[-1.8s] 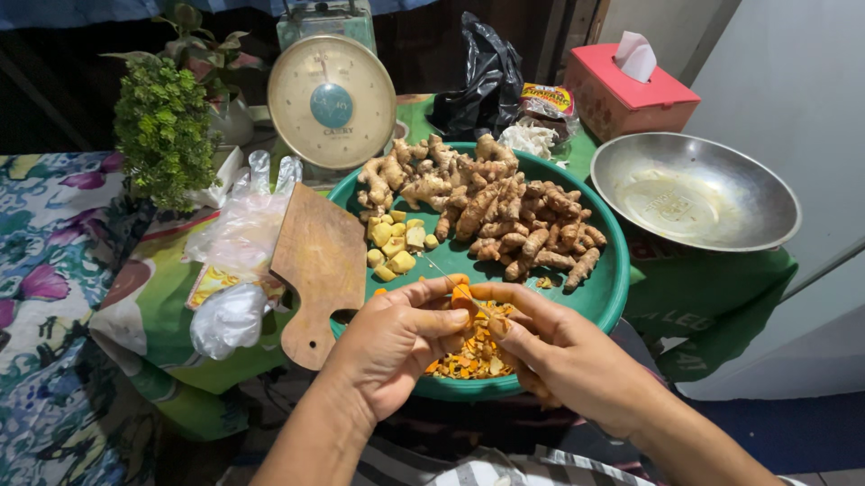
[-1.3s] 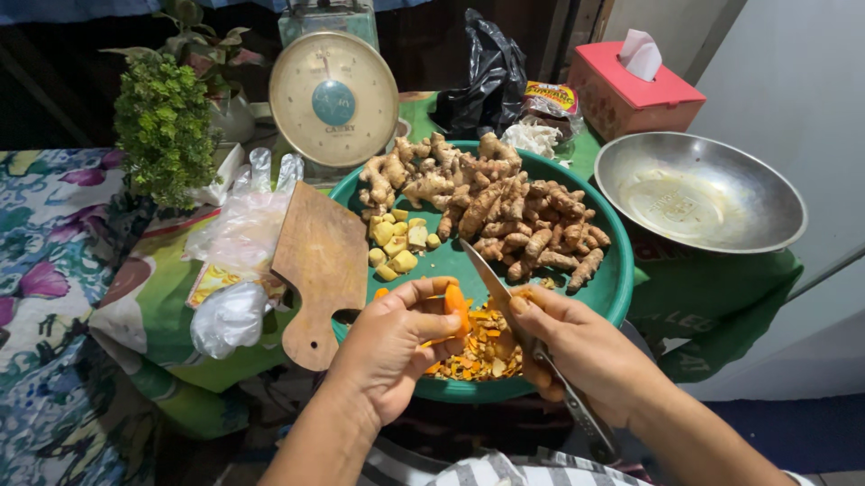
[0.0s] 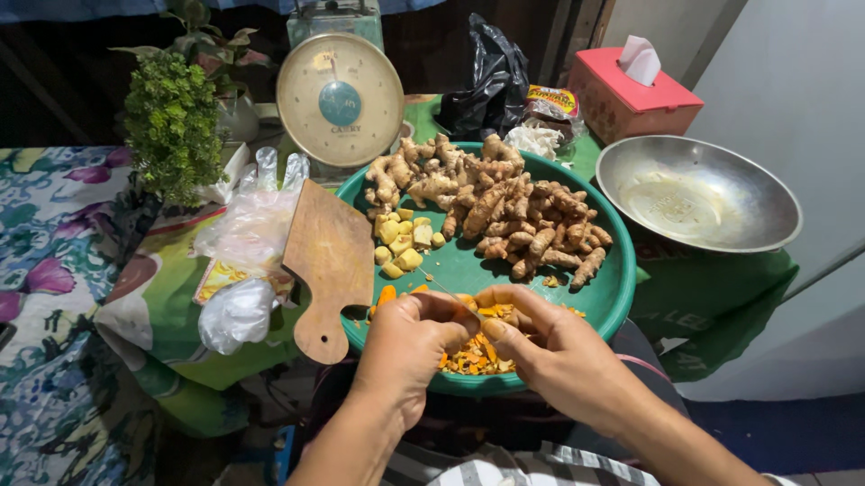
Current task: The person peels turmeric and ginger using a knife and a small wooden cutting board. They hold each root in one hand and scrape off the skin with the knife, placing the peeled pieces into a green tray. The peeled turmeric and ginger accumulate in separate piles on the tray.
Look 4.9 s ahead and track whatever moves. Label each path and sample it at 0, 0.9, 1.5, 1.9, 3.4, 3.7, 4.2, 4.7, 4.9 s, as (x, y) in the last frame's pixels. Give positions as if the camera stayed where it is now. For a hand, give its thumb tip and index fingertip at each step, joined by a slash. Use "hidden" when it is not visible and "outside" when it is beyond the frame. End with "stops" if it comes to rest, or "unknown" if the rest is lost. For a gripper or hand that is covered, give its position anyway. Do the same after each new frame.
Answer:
steel kitchen knife: (489, 324) (563, 359) (534, 361) (532, 358) (507, 329) (507, 335) (523, 358) (578, 356) (586, 362)
peeled orange turmeric piece: (466, 305) (497, 325) (488, 330) (499, 333) (477, 309) (477, 308) (473, 328) (441, 313) hidden
left hand: (465, 330)/(468, 313) (503, 339)/(500, 314) (478, 326)/(479, 310) (488, 329)/(491, 312) (457, 315)/(467, 306) (461, 323)/(466, 308) (475, 327)/(457, 316) (432, 315)/(437, 294) (477, 339)/(463, 290)
right hand: (489, 329)/(472, 310) (552, 305)/(529, 325) (518, 330)/(496, 305) (520, 331)/(501, 306) (510, 339)/(485, 308) (503, 341)/(488, 308) (514, 329)/(495, 326) (572, 307)/(555, 312) (573, 318)/(556, 331)

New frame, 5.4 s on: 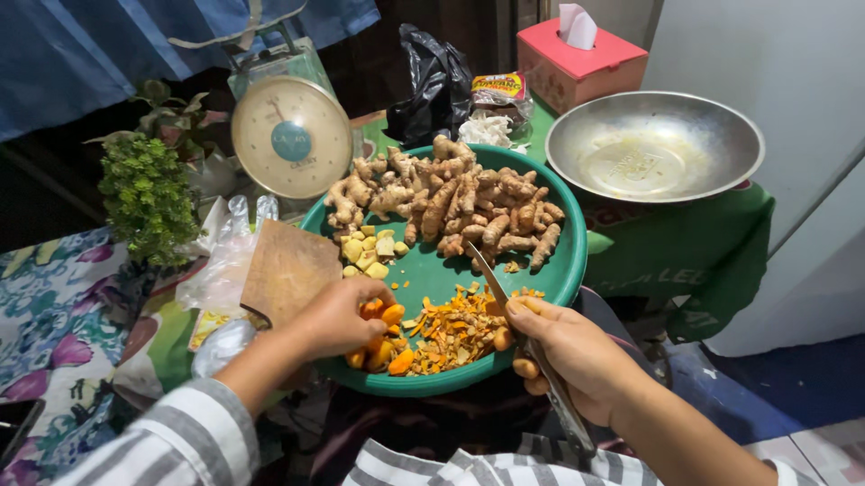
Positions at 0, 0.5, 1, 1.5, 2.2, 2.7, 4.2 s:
steel kitchen knife: (527, 342) (553, 307) (504, 318) (496, 311) (523, 282) (520, 299) (505, 307)
peeled yellow ginger chunk: hidden hidden (378, 272) (351, 284) (340, 218) (345, 228) (336, 221)
left hand: (384, 326)/(386, 308) (409, 312)/(389, 264) (425, 320)/(397, 295) (355, 285)/(347, 272) (351, 219)/(339, 209) (339, 217)/(348, 218) (348, 233)/(332, 229)
right hand: (513, 307)/(502, 324) (528, 279)/(516, 296) (473, 308)/(472, 323) (458, 320)/(467, 323) (516, 235)/(492, 253) (504, 267)/(491, 272) (484, 292)/(476, 294)

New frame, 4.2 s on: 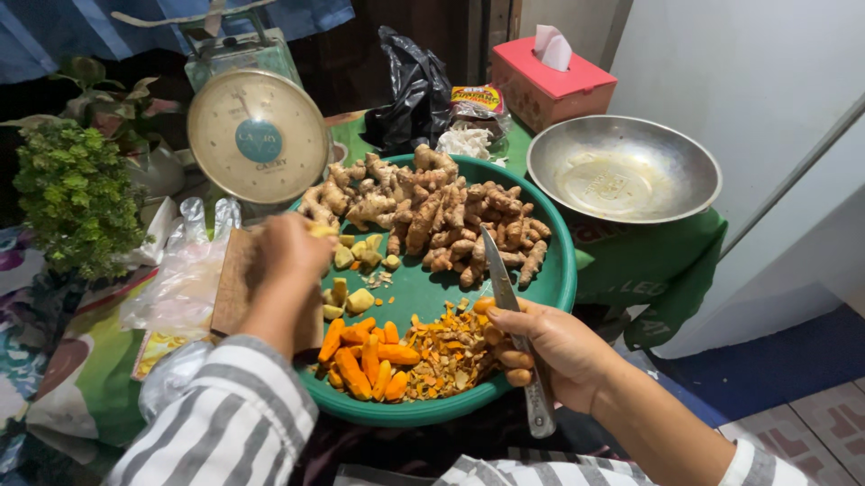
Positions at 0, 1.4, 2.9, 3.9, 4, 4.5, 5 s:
steel kitchen knife: (515, 328) (558, 299) (505, 354) (490, 357) (487, 356) (484, 355) (500, 364)
small wooden cutting board: (257, 297) (508, 357) (452, 353) stops
peeled yellow ginger chunk: (322, 231) (458, 317) (452, 316) stops
left hand: (334, 244)/(315, 238) (460, 324)/(450, 314) (446, 329)/(438, 322) (441, 326)/(430, 326) (439, 328)/(426, 329) (436, 329)/(424, 319) (434, 328)/(431, 325)
right hand: (495, 313)/(484, 314) (526, 312)/(527, 315) (530, 380)/(479, 327) (518, 383)/(465, 318) (510, 377)/(460, 319) (507, 370)/(459, 319) (519, 378)/(475, 330)

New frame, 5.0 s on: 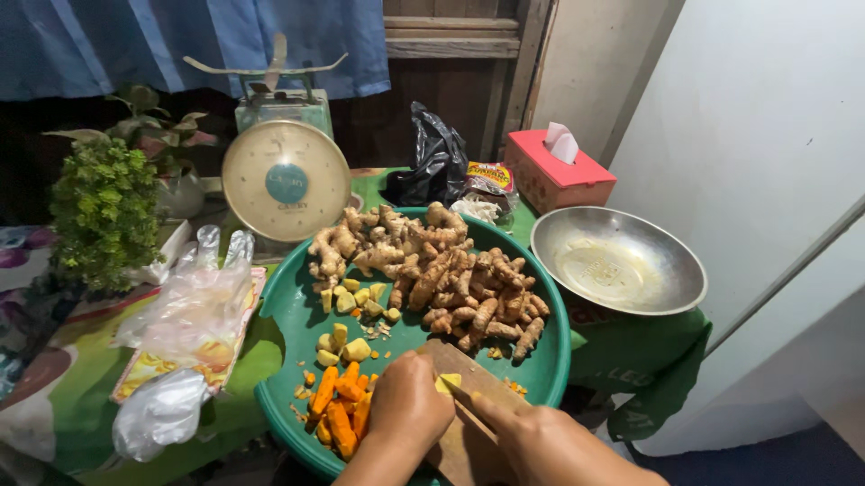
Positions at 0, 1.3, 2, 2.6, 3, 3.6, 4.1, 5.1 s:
steel kitchen knife: (495, 435) (566, 397) (539, 395) (530, 405) (536, 394) (513, 411) (498, 403) (557, 375)
peeled yellow ginger chunk: (447, 383) (452, 374) (314, 359) hidden hidden hidden hidden hidden
round peeled ginger chunk: hidden (329, 303) (329, 303) (396, 339) (445, 365) (445, 373) (443, 371) (429, 353)
left hand: (431, 389)/(428, 385) (456, 386)/(455, 367) (313, 363)/(311, 342) (322, 292)/(316, 286) (426, 350)/(432, 343) (454, 386)/(435, 369) (446, 387)/(431, 376) (438, 358)/(431, 339)
right hand: (512, 452)/(473, 396) (568, 404)/(544, 369) (542, 405)/(525, 383) (537, 418)/(517, 393) (539, 405)/(526, 378) (519, 453)/(496, 400) (505, 431)/(478, 392) (568, 386)/(551, 360)

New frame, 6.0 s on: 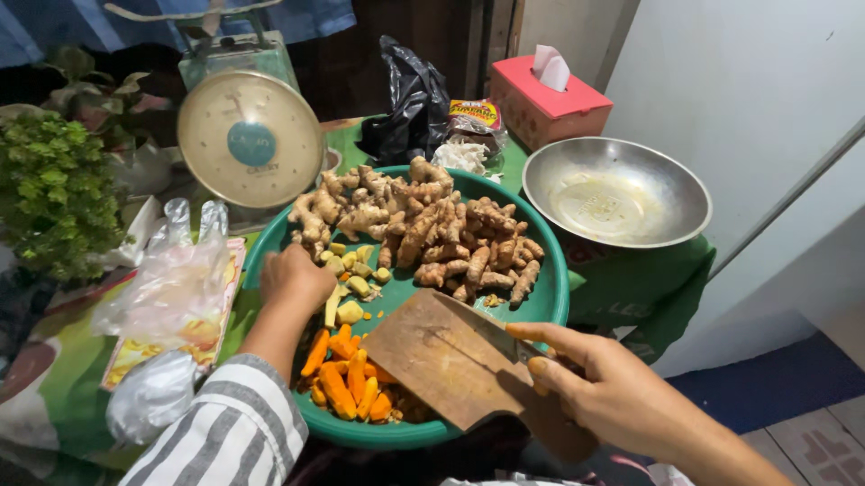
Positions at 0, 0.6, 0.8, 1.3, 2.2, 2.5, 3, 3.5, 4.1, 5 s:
steel kitchen knife: (520, 350) (515, 331) (517, 329) (527, 320) (530, 350) (522, 347) (499, 338) (494, 331) (485, 328) (539, 320)
knobbly unpeeled ginger root: (362, 219) (362, 219) (374, 210) (397, 236) (435, 330) (435, 332) (433, 331) (429, 334) (429, 337) (415, 342)
left hand: (333, 273)/(307, 261) (358, 223)/(347, 207) (363, 226)/(365, 206) (393, 227)/(389, 232) (466, 356)/(426, 313) (462, 358)/(430, 314) (464, 360)/(430, 316) (451, 361)/(421, 311) (444, 342)/(428, 310) (426, 355)/(397, 322)
right hand: (527, 364)/(502, 334) (508, 343)/(502, 322) (509, 341)/(502, 324) (531, 333)/(517, 306) (559, 387)/(511, 338) (539, 374)/(511, 337) (526, 365)/(479, 337) (510, 349)/(476, 333) (494, 340)/(458, 332) (535, 327)/(514, 299)

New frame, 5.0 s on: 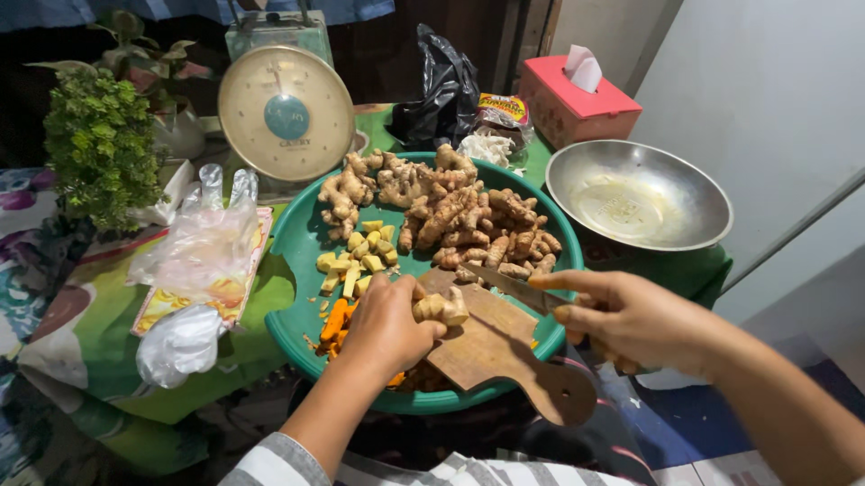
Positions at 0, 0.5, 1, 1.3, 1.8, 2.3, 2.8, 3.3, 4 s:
steel kitchen knife: (557, 306) (527, 343) (517, 331) (493, 336) (535, 342) (546, 336) (575, 302) (564, 307) (567, 301)
knobbly unpeeled ginger root: (441, 309) (436, 309) (429, 304) (431, 303) (427, 298) (386, 194) stops
small ginger slice: hidden hidden hidden (453, 299) (453, 299) (453, 299) (461, 295) (445, 274) (420, 242)
left hand: (441, 333)/(416, 299) (454, 318)/(435, 301) (452, 321)/(433, 313) (457, 325)/(433, 309) (443, 313)/(431, 299) (383, 181)/(373, 185) (476, 312)/(457, 294) (467, 275)/(466, 265) (417, 253)/(413, 235)
right hand: (553, 312)/(534, 286) (537, 399)/(500, 320) (530, 357)/(487, 313) (499, 356)/(464, 312) (541, 341)/(524, 324) (562, 339)/(535, 314) (569, 303)/(559, 309) (535, 316)/(543, 330) (552, 298)/(539, 301)

